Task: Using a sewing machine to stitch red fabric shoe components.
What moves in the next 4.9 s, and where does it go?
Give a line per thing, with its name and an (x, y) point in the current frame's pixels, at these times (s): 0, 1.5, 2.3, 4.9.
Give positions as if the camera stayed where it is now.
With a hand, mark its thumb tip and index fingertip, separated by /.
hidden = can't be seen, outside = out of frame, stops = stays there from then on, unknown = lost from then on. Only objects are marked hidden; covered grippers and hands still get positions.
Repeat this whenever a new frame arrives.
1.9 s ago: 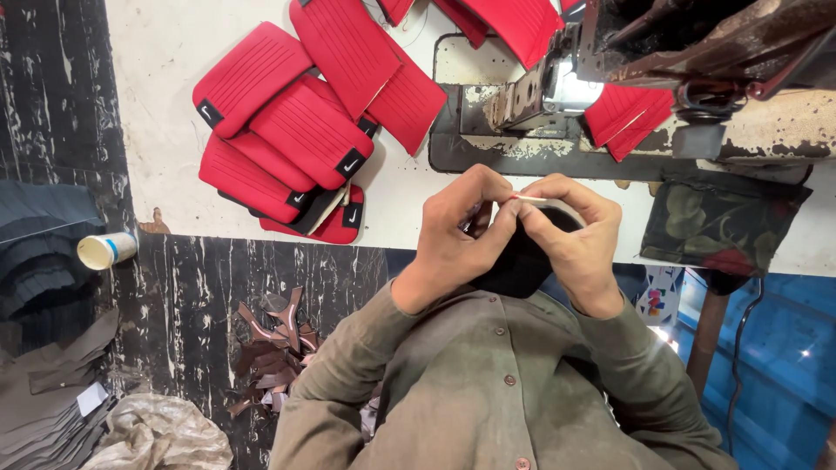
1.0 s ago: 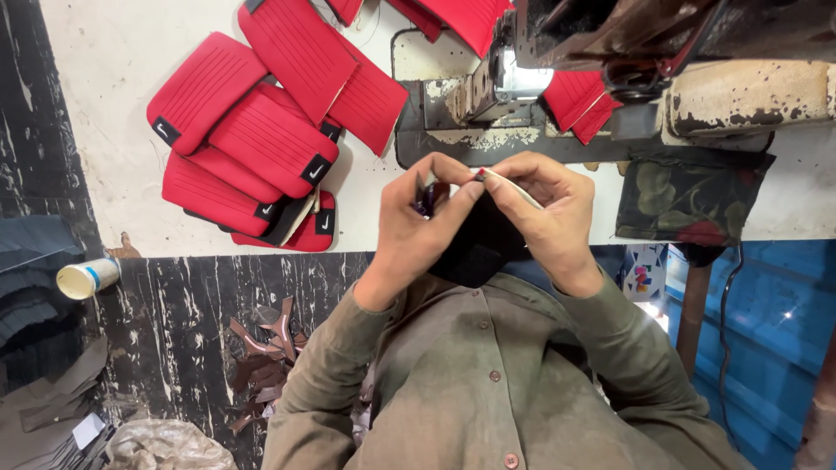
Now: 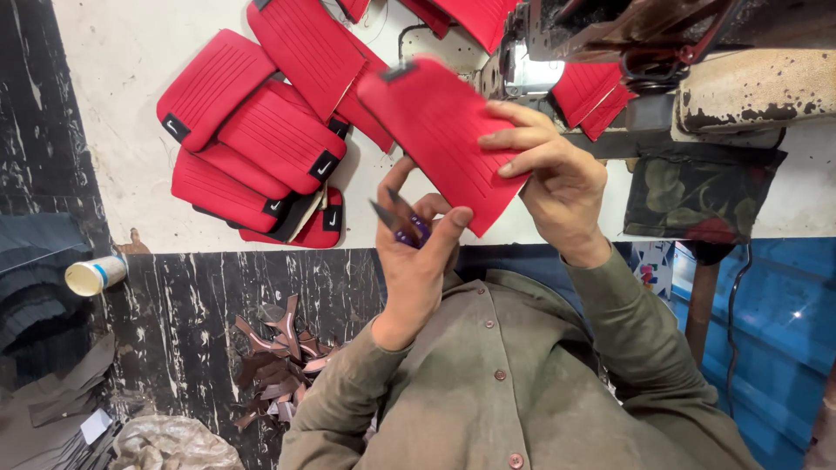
purple-handled thread snips: (404, 221) (445, 87) (446, 82) hidden
red ribbed fabric shoe tongue: (444, 141) (449, 36) (454, 37) (475, 30)
left hand: (458, 211)/(418, 175) (493, 72)/(489, 48) (488, 68)/(489, 44) (466, 8)/(445, 19)
right hand: (520, 176)/(508, 173) (567, 125)/(560, 108) (578, 143)/(568, 131) (652, 50)/(675, 56)

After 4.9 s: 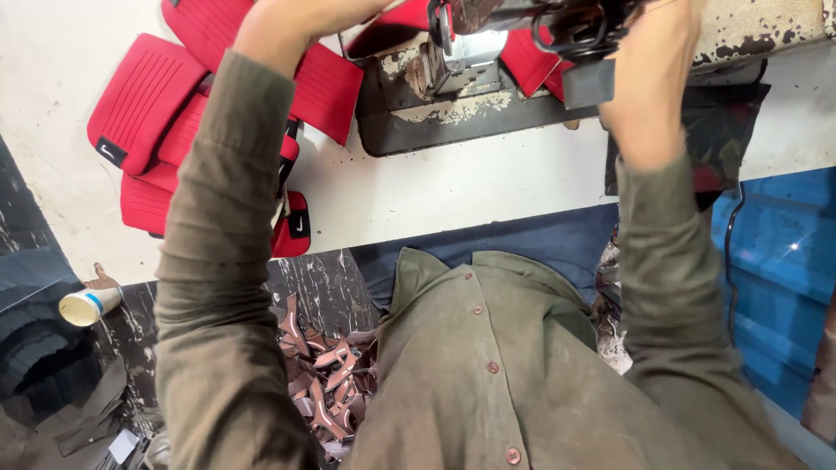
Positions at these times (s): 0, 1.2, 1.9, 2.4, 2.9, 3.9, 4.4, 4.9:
purple-handled thread snips: hidden (312, 126) (323, 114) (377, 134) (403, 126) (392, 123) (387, 65) (379, 29)
red ribbed fabric shoe tongue: (402, 18) (388, 144) (395, 130) (503, 120) (515, 112) (504, 87) (496, 68) outside
left hand: outside/(368, 11) (377, 112)/(354, 65) (382, 97)/(365, 52) (419, 107)/(398, 45) (441, 103)/(412, 43) (425, 110)/(405, 54) (417, 57)/outside (407, 32)/outside
right hand: (585, 18)/(610, 21) (448, 85)/(444, 59) (449, 85)/(443, 56) (540, 109)/(557, 62) (576, 101)/(588, 63) (562, 110)/(587, 58) (574, 60)/(595, 25) (590, 75)/(595, 82)

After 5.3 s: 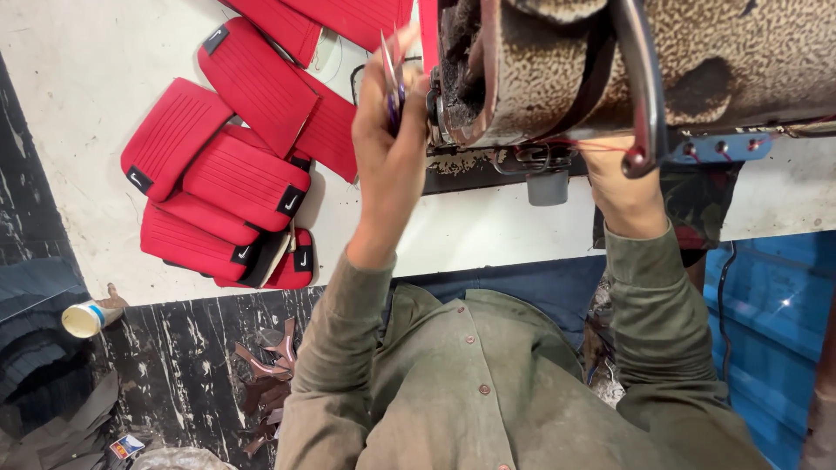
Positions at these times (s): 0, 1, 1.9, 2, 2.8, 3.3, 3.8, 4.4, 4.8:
purple-handled thread snips: (395, 89) (376, 149) (360, 191) (372, 206) (388, 205) (395, 205) (392, 182) (389, 140) (394, 127)
red ribbed fabric shoe tongue: (428, 37) (391, 72) (373, 132) (379, 144) (381, 140) (381, 140) (381, 126) (380, 98) (381, 90)
left hand: (415, 84)/(409, 40) (423, 130)/(411, 107) (407, 177)/(400, 147) (425, 189)/(416, 158) (426, 182)/(419, 144) (425, 184)/(421, 145) (426, 163)/(421, 122) (425, 123)/(425, 91) (427, 111)/(431, 85)
right hand: (570, 140)/(575, 141) (484, 167)/(466, 136) (484, 173)/(476, 144) (484, 173)/(479, 142) (493, 176)/(470, 140) (495, 181)/(463, 136) (495, 181)/(463, 136) (495, 179)/(480, 141) (499, 180)/(489, 145)

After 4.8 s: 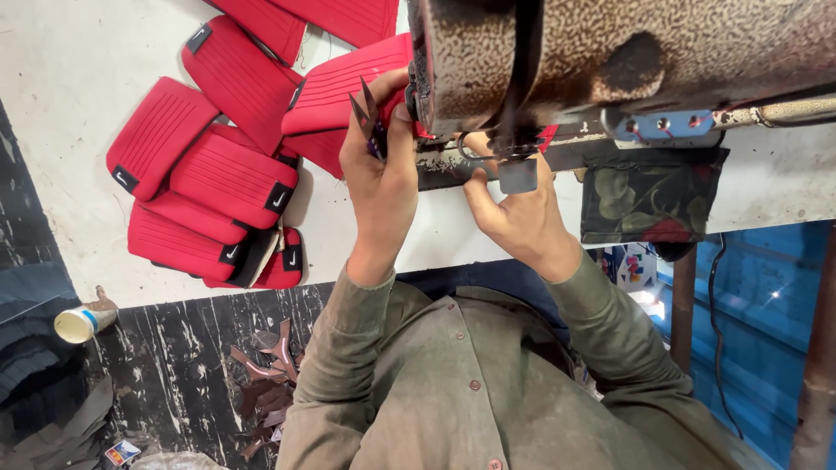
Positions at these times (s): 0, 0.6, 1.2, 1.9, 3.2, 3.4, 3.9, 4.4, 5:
purple-handled thread snips: (371, 123) (371, 112) (375, 97) (386, 199) (383, 187) (382, 177) (376, 144) (368, 120) (368, 116)
red ribbed fabric shoe tongue: (355, 86) (351, 78) (390, 66) (494, 179) (495, 162) (491, 156) (486, 143) (492, 130) (399, 33)
left hand: (403, 106)/(406, 79) (402, 94)/(406, 69) (365, 80)/(378, 38) (418, 191)/(410, 148) (412, 174)/(405, 145) (412, 163)/(406, 134) (406, 134)/(400, 107) (402, 114)/(397, 81) (400, 99)/(391, 73)
right hand: (480, 174)/(467, 139) (478, 181)/(477, 139) (489, 179)/(500, 144) (586, 198)/(590, 144) (524, 182)/(553, 131) (527, 168)/(554, 124) (533, 140)/(551, 118) (536, 120)/(545, 83) (542, 97)/(548, 60)

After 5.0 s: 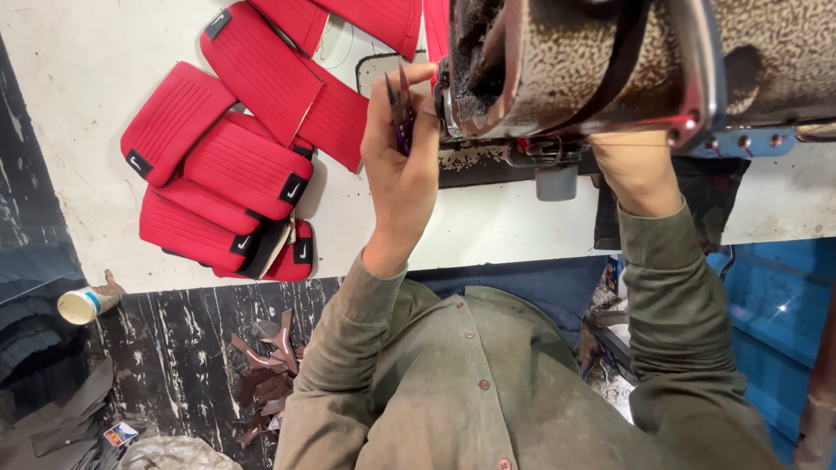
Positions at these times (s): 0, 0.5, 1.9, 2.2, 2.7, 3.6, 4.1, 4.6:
purple-handled thread snips: (401, 115) (373, 132) (377, 131) (378, 120) (382, 202) (380, 203) (388, 207) (398, 195)
red ribbed fabric shoe tongue: (436, 33) (401, 54) (401, 42) (404, 38) (386, 133) (392, 134) (389, 140) (395, 130)
left hand: (434, 100)/(428, 73) (425, 114)/(411, 95) (424, 101)/(408, 86) (425, 94)/(413, 77) (426, 183)/(411, 148) (423, 179)/(412, 149) (430, 184)/(415, 155) (436, 167)/(421, 142)
right hand: (574, 104)/(583, 67) (475, 170)/(486, 140) (492, 166)/(484, 134) (497, 166)/(485, 131) (493, 171)/(485, 138) (499, 170)/(476, 128) (489, 169)/(497, 141) (479, 174)/(492, 162)

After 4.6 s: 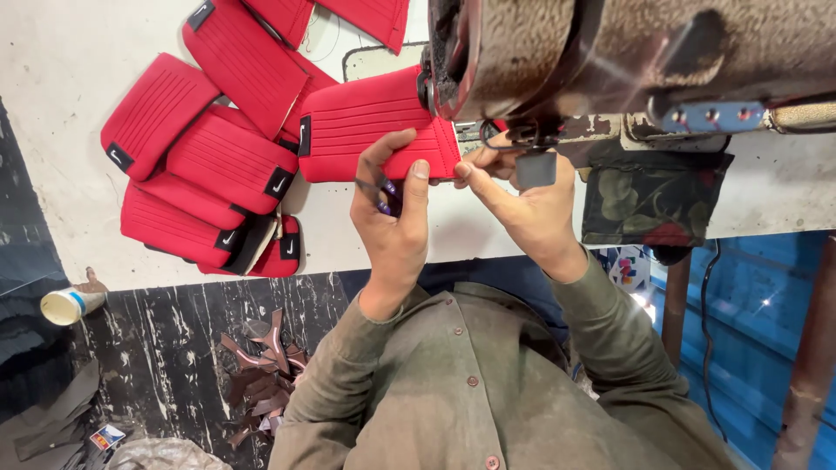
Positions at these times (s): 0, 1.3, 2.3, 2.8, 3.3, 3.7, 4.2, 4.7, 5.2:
purple-handled thread snips: (383, 193) (368, 130) (377, 113) (368, 115) (305, 90) (251, 105) (163, 129) (303, 259) (349, 297)
red ribbed fabric shoe tongue: (376, 127) (391, 63) (421, 84) (391, 148) (316, 155) (343, 137) stops
red ribbed fabric shoe tongue: (246, 67) (246, 67) (246, 67) (246, 67) (246, 67) (271, 105) (233, 149) (328, 212) (397, 267)
left hand: (421, 165)/(405, 139) (418, 114)/(410, 82) (421, 93)/(414, 73) (406, 100)/(398, 92) (325, 71)/(318, 69) (213, 59)/(181, 72) (212, 108)/(175, 73) (361, 237)/(315, 189) (338, 290)/(381, 234)
right hand: (465, 171)/(478, 159) (472, 125)/(463, 124) (594, 158)/(600, 157) unknown

